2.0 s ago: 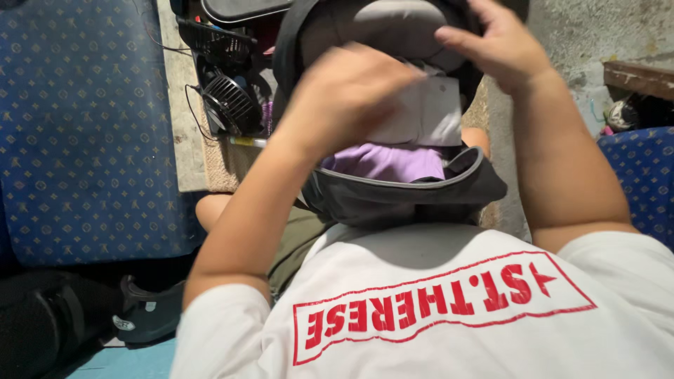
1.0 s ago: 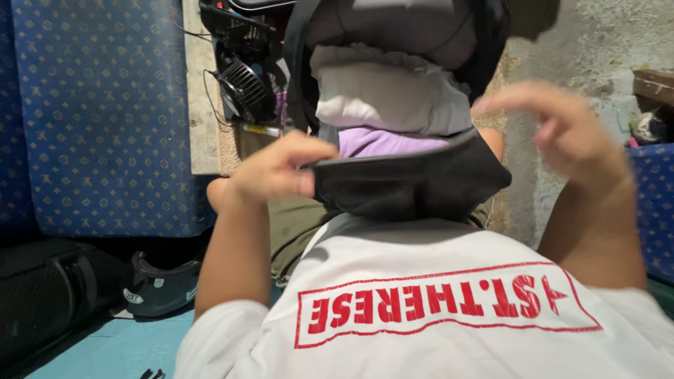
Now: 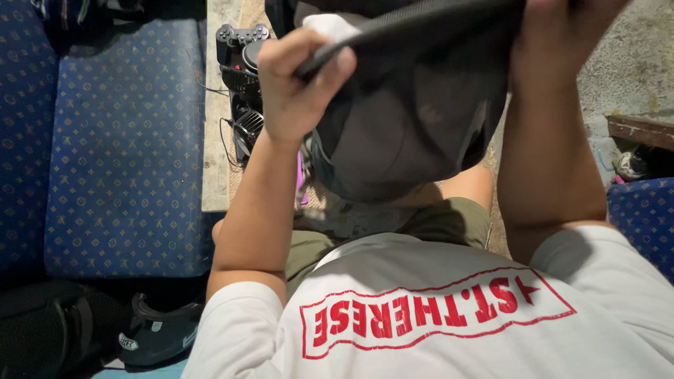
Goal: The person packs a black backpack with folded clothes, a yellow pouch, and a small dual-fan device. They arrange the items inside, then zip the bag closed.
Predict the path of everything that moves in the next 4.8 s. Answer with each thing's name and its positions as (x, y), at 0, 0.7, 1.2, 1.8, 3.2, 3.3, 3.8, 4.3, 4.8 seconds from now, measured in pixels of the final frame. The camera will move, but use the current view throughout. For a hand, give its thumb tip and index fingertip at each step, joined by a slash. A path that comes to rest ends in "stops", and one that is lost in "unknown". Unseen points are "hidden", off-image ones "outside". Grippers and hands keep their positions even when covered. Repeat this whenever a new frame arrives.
black backpack: (405, 95) (384, 141) (383, 108) (376, 81) (403, 119) (403, 119) (408, 136) (402, 122) (425, 81)
white folded garment: hidden hidden hidden outside outside (468, 2) (505, 51) (438, 86) (376, 118)
left hand: (352, 58)/(338, 63) (342, 197)/(331, 176) (336, 186)/(331, 166) (302, 133)/(316, 128) (442, 24)/outside (421, 18)/outside (443, 80)/(457, 21) (441, 152)/(443, 158) (341, 160)/(354, 134)
right hand: (530, 7)/outside (398, 116)/(383, 93) (456, 19)/(444, 2) (410, 2)/(411, 2) unknown

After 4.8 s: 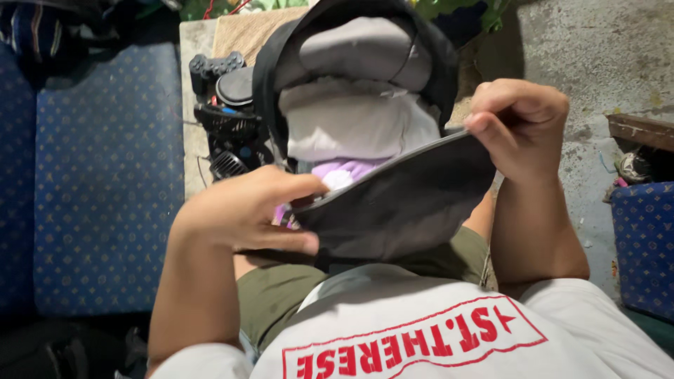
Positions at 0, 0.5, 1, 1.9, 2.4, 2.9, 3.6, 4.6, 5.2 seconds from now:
black backpack: (374, 158) (376, 122) (374, 105) (352, 114) (375, 170) (375, 170) (366, 151) (372, 143) (376, 137)
beige folded shirt with embossed lettering: hidden outside outside (345, 41) (320, 94) (365, 81) (373, 106) (378, 118) (383, 130)
left hand: (304, 228)/(320, 194) (328, 122)/(338, 117) (328, 123)/(331, 119) (308, 118)/(320, 110) (280, 85)/(279, 68) (323, 71)/(295, 37) (394, 127)/(363, 110) (365, 135)/(318, 92) (399, 168)/(393, 115)
right hand: (469, 123)/(475, 124) (395, 36)/(399, 25) (380, 28)/(376, 8) unknown

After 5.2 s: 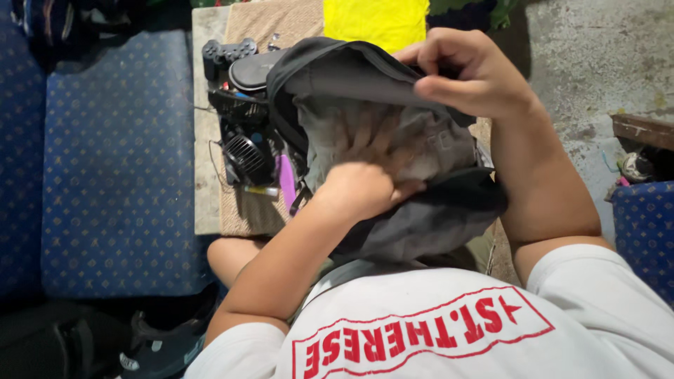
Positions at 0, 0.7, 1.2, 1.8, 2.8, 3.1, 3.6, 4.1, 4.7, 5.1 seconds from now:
black backpack: (395, 168) (393, 142) (388, 134) (388, 137) (397, 223) (405, 227) (397, 196) (390, 184) (403, 173) (399, 172)
beige folded shirt with embossed lettering: (395, 142) (396, 129) (389, 123) (385, 119) (385, 134) stops
yellow folded cloth: (374, 21) (374, 21) (396, 3) outside (402, 146) (455, 144) (445, 181) (374, 209) (426, 213) (426, 213)
left hand: (410, 182)/(406, 127) (410, 194)/(414, 130) (410, 190)/(410, 128) (403, 180)/(401, 125) (391, 159)/(394, 83) (458, 132)/(451, 90) (450, 209)/(466, 197) (381, 267)/(381, 217) (289, 140)/(236, 122) (254, 154)/(215, 133)
right hand: (421, 80)/(440, 71) (418, 38)/(394, 50) (428, 16)/(407, 19) outside (449, 212)/(484, 197) (444, 210)/(488, 201) (438, 211)/(495, 194) (429, 211)/(456, 186) (418, 194)/(435, 186) (421, 192)/(427, 180)

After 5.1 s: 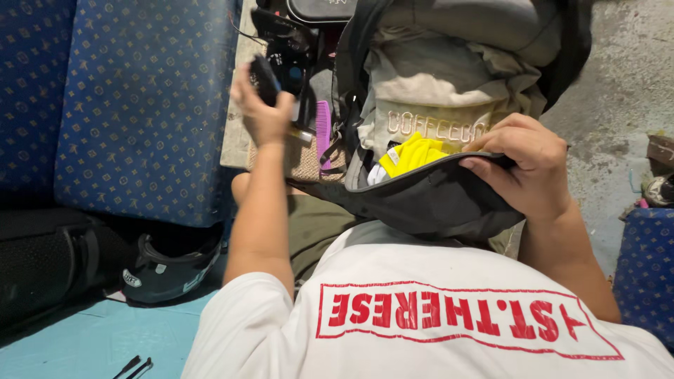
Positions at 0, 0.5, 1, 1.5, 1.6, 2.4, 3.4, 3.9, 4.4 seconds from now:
black backpack: (453, 132) (453, 133) (451, 189) (465, 182) (473, 173) (462, 140) (470, 192) (470, 192) (475, 158)
black dual-fan device: (279, 61) (226, 48) (488, 94) (497, 105) (501, 106) (481, 120) (455, 85) (512, 93) (529, 98)
left hand: (280, 93)/(243, 61) (175, 100)/(108, 21) (368, 131)/(390, 26) (394, 120)/(454, 37) (399, 121)/(445, 25) (420, 140)/(428, 89) (395, 102)/(361, 44) (459, 133)/(450, 76) (366, 96)/(364, 71)
right hand: (462, 162)/(474, 149) (465, 169)/(493, 156) (482, 212)/(540, 186) (494, 204)/(549, 165) (565, 120)/(596, 97) (570, 41)/(572, 48) (553, 104)/outside (568, 122)/outside (568, 108)/(621, 40)

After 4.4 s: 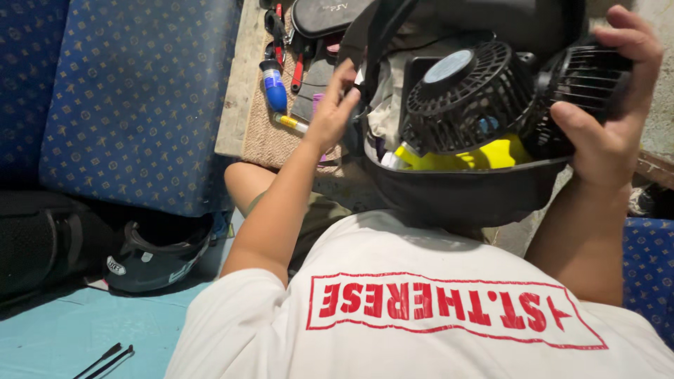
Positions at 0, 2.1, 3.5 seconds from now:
black backpack: (463, 158) (469, 122) (488, 128)
black dual-fan device: (516, 100) (443, 138) (420, 155)
left hand: (360, 94)/(359, 68) (446, 89)/(453, 76) (429, 178)/(423, 116)
right hand: (553, 111)/(603, 49) outside (465, 174)/(494, 168)

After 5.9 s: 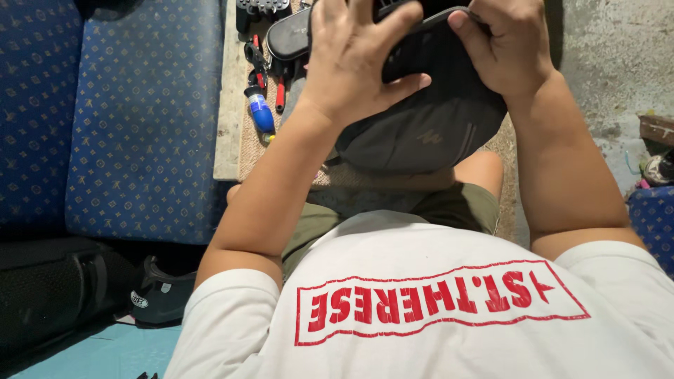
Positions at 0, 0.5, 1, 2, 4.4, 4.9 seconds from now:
black backpack: (421, 95) (411, 93) (406, 95) (423, 64) (450, 110) (440, 115)
right hand: (458, 19)/(477, 26) (477, 1)/(479, 7) (482, 15)/(493, 13) (487, 53)/(511, 56) (497, 147)/(548, 124) (561, 19)/(574, 10)

